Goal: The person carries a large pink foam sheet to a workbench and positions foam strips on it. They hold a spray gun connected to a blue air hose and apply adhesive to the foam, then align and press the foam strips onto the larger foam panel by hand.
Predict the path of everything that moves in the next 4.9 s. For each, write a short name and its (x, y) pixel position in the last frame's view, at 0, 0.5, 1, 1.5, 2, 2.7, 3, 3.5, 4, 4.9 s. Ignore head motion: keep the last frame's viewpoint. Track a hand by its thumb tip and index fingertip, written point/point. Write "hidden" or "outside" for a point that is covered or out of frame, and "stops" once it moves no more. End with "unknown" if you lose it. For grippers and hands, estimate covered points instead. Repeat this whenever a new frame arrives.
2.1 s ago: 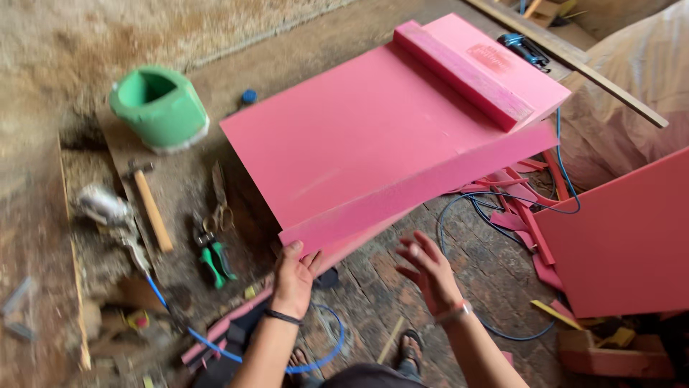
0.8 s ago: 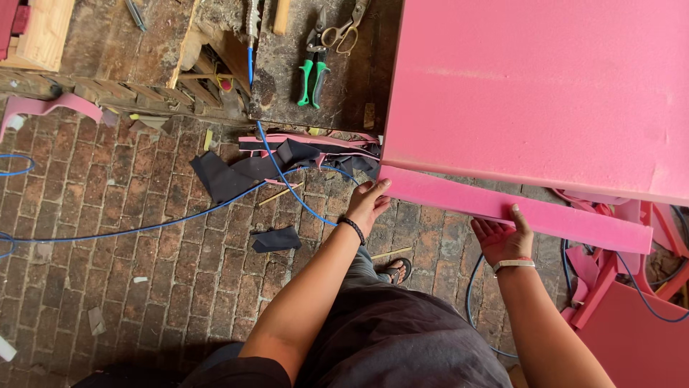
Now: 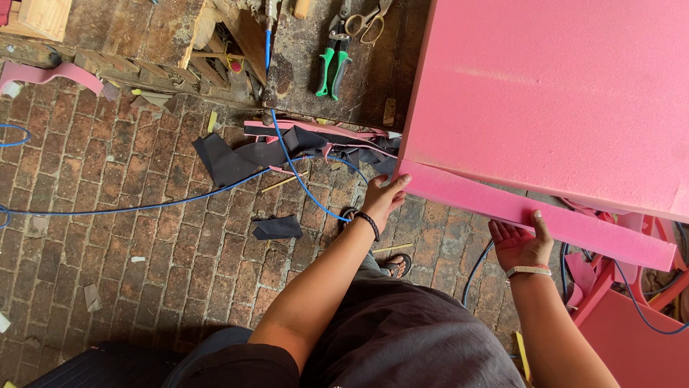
long pink foam strip: (534, 216) (538, 218) (544, 208) (544, 212) (560, 219) (547, 211) (556, 210) (532, 211) stops
left hand: (406, 179)/(395, 176) (408, 176)/(399, 176) (403, 179)/(395, 180) (397, 176)/(366, 164) (455, 220)/(468, 161) (451, 205)/(466, 151) (453, 208)/(470, 151) (517, 173)/(528, 129) (529, 176)/(534, 120) (522, 176)/(528, 121)
right hand: (538, 212)/(512, 211) (538, 212)/(513, 212) (533, 205)/(520, 206) (527, 207)/(512, 207) (510, 209)/(498, 209) (513, 203)/(493, 201) (612, 218)/(589, 215) (595, 222)/(577, 233) (582, 225)/(566, 237) (579, 223)/(564, 237)

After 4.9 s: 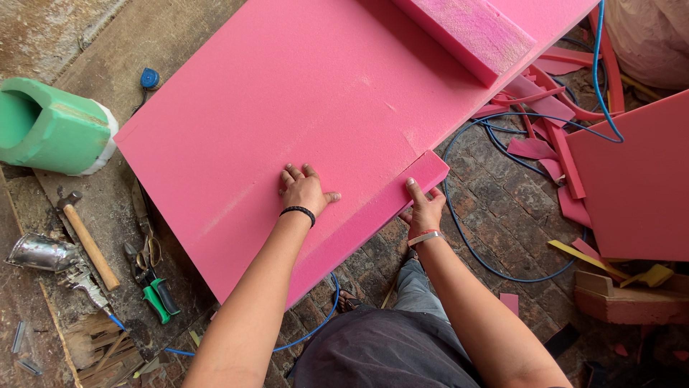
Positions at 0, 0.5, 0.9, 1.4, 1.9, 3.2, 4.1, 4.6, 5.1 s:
long pink foam strip: (347, 236) (346, 236) (347, 233) (321, 223) stops
left hand: (339, 197)/(302, 162) (339, 198)/(301, 163) (340, 198)/(301, 162) (330, 194)/(307, 154) (284, 227)/(257, 186) (261, 227)/(233, 189) (271, 187)/(252, 173) (429, 113)/(428, 89) (435, 99)/(432, 65)
right hand: (410, 180)/(428, 186) (406, 173)/(426, 179) (426, 157)/(422, 173) (388, 237)/(390, 234) (313, 262)/(315, 257) (282, 303)/(287, 292) (475, 190)/(469, 188) (565, 22)/(542, 31) outside/(470, 20)

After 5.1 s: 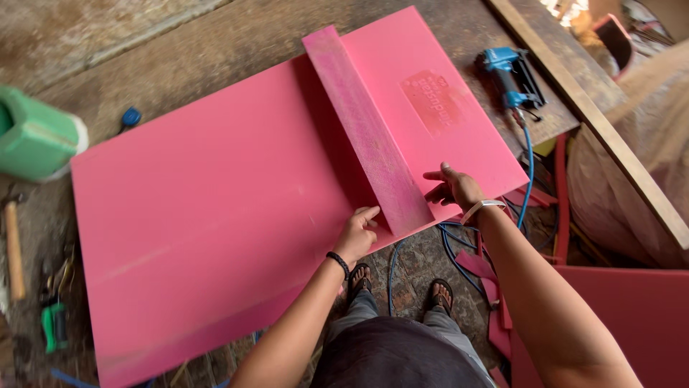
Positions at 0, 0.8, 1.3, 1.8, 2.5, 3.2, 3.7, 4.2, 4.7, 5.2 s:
long pink foam strip: (366, 129) (393, 73) (524, 245) (478, 249) (482, 249) (480, 244) (481, 239) (481, 239) (481, 237) (472, 235)
left hand: (374, 237)/(381, 207) (326, 280)/(323, 266) (331, 267)/(305, 226) (333, 303)/(322, 238) (329, 304)/(326, 240) (331, 306)/(328, 240) (325, 306)/(327, 242) (325, 308)/(326, 242) stops
right hand: (446, 164)/(426, 177) (401, 141)/(359, 128) (427, 263)/(446, 243) (382, 272)/(402, 268) (383, 273)/(403, 268) (383, 273)/(403, 268) (387, 276)/(412, 266) (380, 270)/(398, 266) (377, 271)/(396, 266) (373, 269)/(392, 267)

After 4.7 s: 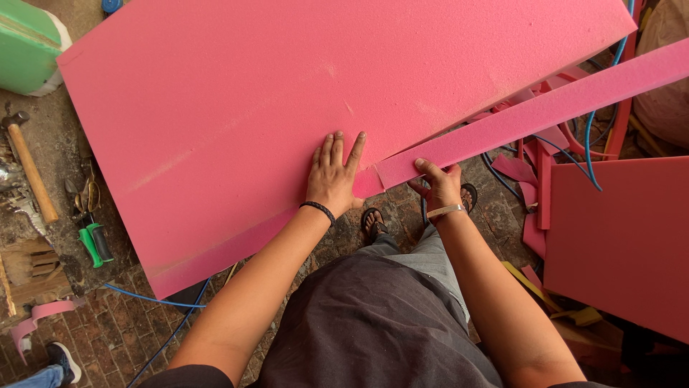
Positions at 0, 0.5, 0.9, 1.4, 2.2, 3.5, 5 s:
long pink foam strip: (549, 109) (547, 108) (568, 94) (575, 94) (577, 96) (576, 81) (581, 43)
left hand: (363, 207)/(358, 132) (368, 208)/(355, 132) (407, 183)/(402, 112) (400, 186)/(392, 117) (446, 165)/(418, 89) (525, 55)/outside (506, 61)/(495, 4)
right hand: (419, 161)/(439, 157) (415, 160)/(434, 159) (413, 160)/(429, 160) (488, 120)/(493, 131) (481, 129)/(488, 139) (550, 86)/(534, 99) (506, 103)/(513, 115)

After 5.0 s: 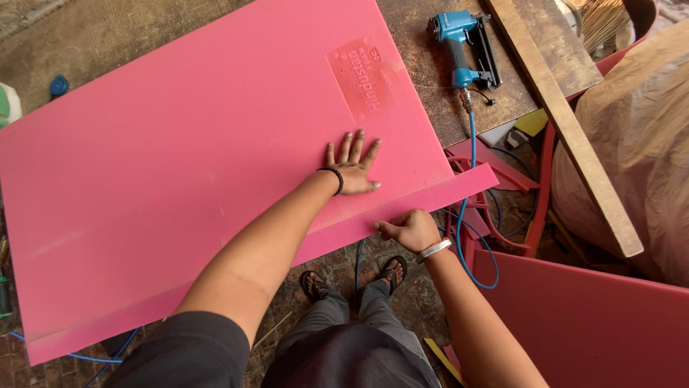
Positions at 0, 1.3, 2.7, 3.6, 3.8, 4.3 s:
large pink foam sheet: (215, 162) (215, 162) (215, 162) (207, 35) (208, 33) outside
long pink foam strip: (145, 311) (145, 311) (145, 311) (25, 188) outside outside
long pink foam strip: (377, 219) (361, 233) (361, 233) (309, 56) outside outside
left hand: (383, 187)/(379, 139) (414, 214)/(415, 176) (323, 261)/(305, 213) (175, 110)/(115, 65) outside outside
right hand: (377, 225)/(387, 233) (449, 201)/(438, 158) (342, 254)/(327, 203) (250, 110)/(209, 70) outside outside

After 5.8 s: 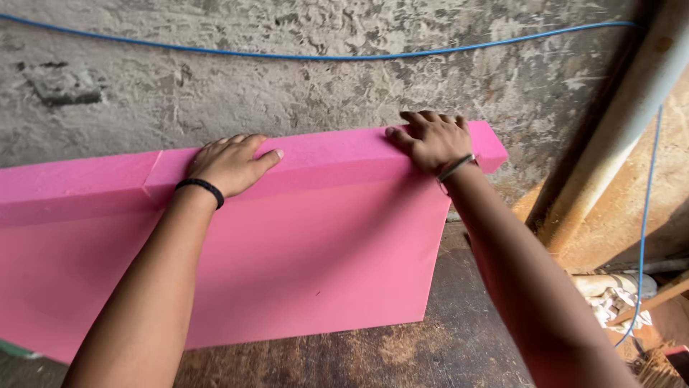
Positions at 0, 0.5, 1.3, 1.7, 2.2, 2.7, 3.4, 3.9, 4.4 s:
large pink foam sheet: (226, 275) (231, 255) (190, 275) (161, 277) (164, 289) outside outside outside outside
long pink foam strip: (54, 192) (54, 192) outside outside outside outside outside outside outside
long pink foam strip: (328, 162) (355, 148) (232, 169) stops
left hand: (278, 156)/(261, 137) (262, 154)/(253, 124) (67, 163)/(81, 152) (20, 168)/(26, 157) outside outside outside outside outside
right hand: (385, 134)/(403, 115) (262, 152)/(277, 122) (80, 177)/(129, 138) (38, 181)/(86, 136) (16, 206)/(71, 151) outside outside outside outside

